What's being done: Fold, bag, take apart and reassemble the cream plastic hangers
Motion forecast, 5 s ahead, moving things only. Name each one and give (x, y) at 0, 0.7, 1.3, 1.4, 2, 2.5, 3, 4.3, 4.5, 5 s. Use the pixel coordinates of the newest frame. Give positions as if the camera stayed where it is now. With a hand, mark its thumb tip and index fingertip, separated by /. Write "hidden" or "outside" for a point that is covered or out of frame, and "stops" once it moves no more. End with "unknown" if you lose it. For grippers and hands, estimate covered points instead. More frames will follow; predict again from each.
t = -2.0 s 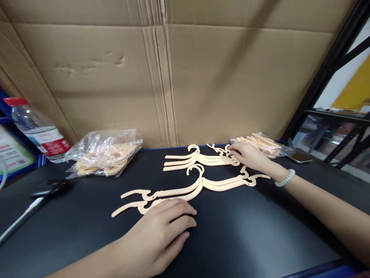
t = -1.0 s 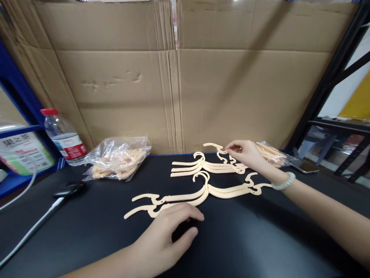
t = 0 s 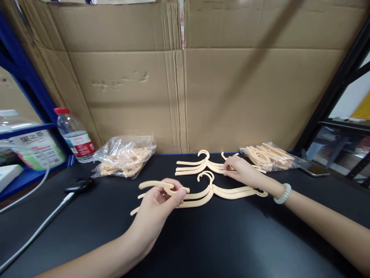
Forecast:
cream plastic hanger body: (207, 164) (226, 157) (228, 161) (227, 161) (226, 163) (228, 165) (223, 171) (215, 170) (216, 184) (213, 197)
cream hanger end piece: (165, 186) (158, 174) (160, 176) (160, 176) (162, 178) (162, 178) (160, 180) (135, 217) (137, 217) (142, 217)
left hand: (188, 189)/(181, 195) (173, 172)/(171, 179) (176, 177)/(170, 183) (176, 178)/(171, 184) (178, 181)/(173, 186) (177, 182)/(172, 186) (175, 188)/(169, 189) (184, 210)/(203, 197) (186, 215)/(202, 207) (190, 220)/(199, 221)
right hand: (224, 171)/(226, 173) (239, 166)/(236, 164) (241, 166)/(238, 165) (241, 165)/(238, 165) (241, 168)/(238, 166) (242, 167)/(239, 165) (243, 171)/(238, 171) (234, 187)/(239, 193) (239, 200)/(243, 203) (242, 206)/(244, 209)

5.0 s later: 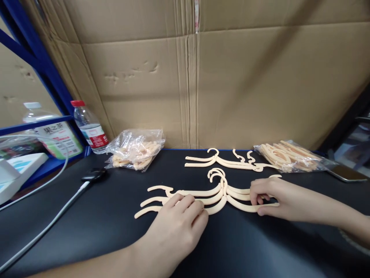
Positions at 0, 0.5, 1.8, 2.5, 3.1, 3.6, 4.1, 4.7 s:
cream plastic hanger body: (225, 196) (225, 191) (226, 187) stops
cream hanger end piece: (151, 210) (164, 202) (169, 194) stops
cream hanger end piece: (251, 158) (251, 158) (251, 158) (251, 158) (253, 154) (254, 157) (254, 157) (259, 147)
left hand: (200, 219)/(210, 220) (206, 235)/(210, 216) (205, 226)/(219, 218) (206, 227)/(219, 220) (205, 227)/(219, 219) (204, 227)/(219, 220) (205, 229)/(218, 222) (207, 235)/(223, 227)
right hand: (257, 208)/(260, 211) (255, 199)/(245, 191) (268, 156)/(261, 158) (260, 162)/(253, 163) (265, 163)/(250, 165) (266, 163)/(247, 163) (267, 164)/(245, 160) (264, 152)/(250, 144)

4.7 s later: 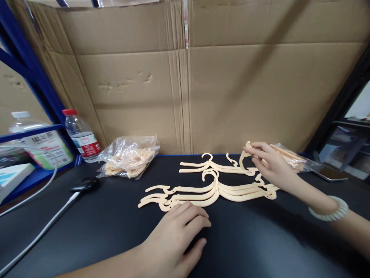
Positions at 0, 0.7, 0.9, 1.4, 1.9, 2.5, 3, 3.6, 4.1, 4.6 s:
cream plastic hanger body: (210, 165) (210, 165) (210, 165) (210, 166) (211, 164) (221, 146) (227, 158) (230, 160) (229, 165) (222, 163)
cream hanger end piece: (245, 154) (191, 214) (189, 213) (184, 207) (165, 182) (157, 170) (161, 172) (162, 172) (161, 175) (160, 178)
left hand: (200, 242)/(215, 233) (208, 219)/(209, 215) (204, 210)/(207, 215) (207, 217)/(201, 214) (187, 185)/(182, 180) (176, 173)/(172, 173) (176, 176)/(170, 179) (177, 176)/(173, 180) (178, 183)/(168, 186) (176, 188)/(166, 187)
right hand: (253, 157)/(240, 149) (229, 250)/(206, 227) (231, 209)/(219, 212) (242, 171)/(239, 172) (240, 170)/(241, 171) (251, 161)/(246, 161) (253, 166)/(249, 165) (254, 165)/(251, 165) (254, 168)/(251, 169) (250, 170)/(247, 171)

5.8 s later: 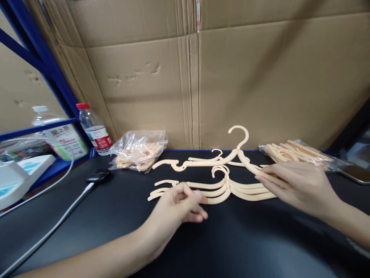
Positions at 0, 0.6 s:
cream plastic hanger body: (238, 151) (230, 193)
cream hanger end piece: (175, 164) (167, 215)
left hand: (204, 193)/(197, 203) (223, 266)/(234, 257)
right hand: (261, 176)/(266, 179) (262, 209)/(267, 211)

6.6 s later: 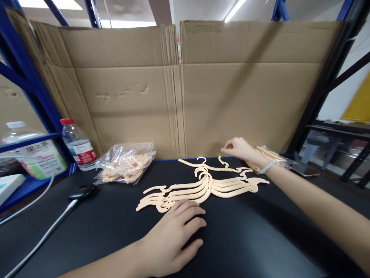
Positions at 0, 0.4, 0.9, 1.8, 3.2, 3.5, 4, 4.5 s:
cream plastic hanger body: (203, 164) (203, 164) (203, 164) (204, 155) (230, 174) (229, 175) (227, 181) (223, 181)
cream hanger end piece: (224, 163) (225, 161) (199, 168) (167, 186) (163, 178) (164, 178) (164, 180) (160, 183)
left hand: (198, 242)/(210, 230) (198, 241)/(210, 231) (199, 215)/(200, 201) (185, 190)/(179, 198) (178, 186)/(174, 190) (177, 185)/(174, 190) (179, 188)/(174, 193) (179, 195)/(170, 194)
right hand: (221, 152)/(227, 153) (222, 160)/(226, 159) (200, 174)/(202, 175) (216, 163)/(216, 165) (241, 184)/(237, 180) (240, 184)/(236, 181) (240, 187)/(234, 183) (238, 191)/(233, 186)

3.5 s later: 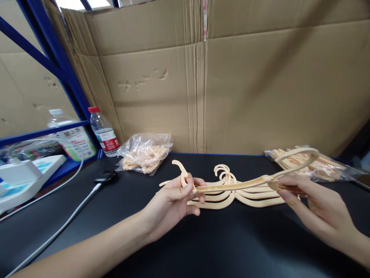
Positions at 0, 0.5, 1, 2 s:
cream plastic hanger body: (268, 179) (263, 186) (257, 186) (235, 181)
cream hanger end piece: (184, 175) (184, 177) (178, 180) (169, 226)
left hand: (197, 184)/(193, 189) (199, 187)/(193, 191) (199, 195)/(188, 192) outside
right hand: (281, 192)/(275, 187) (280, 196)/(273, 189) (277, 200)/(270, 194) (261, 202)/(258, 203)

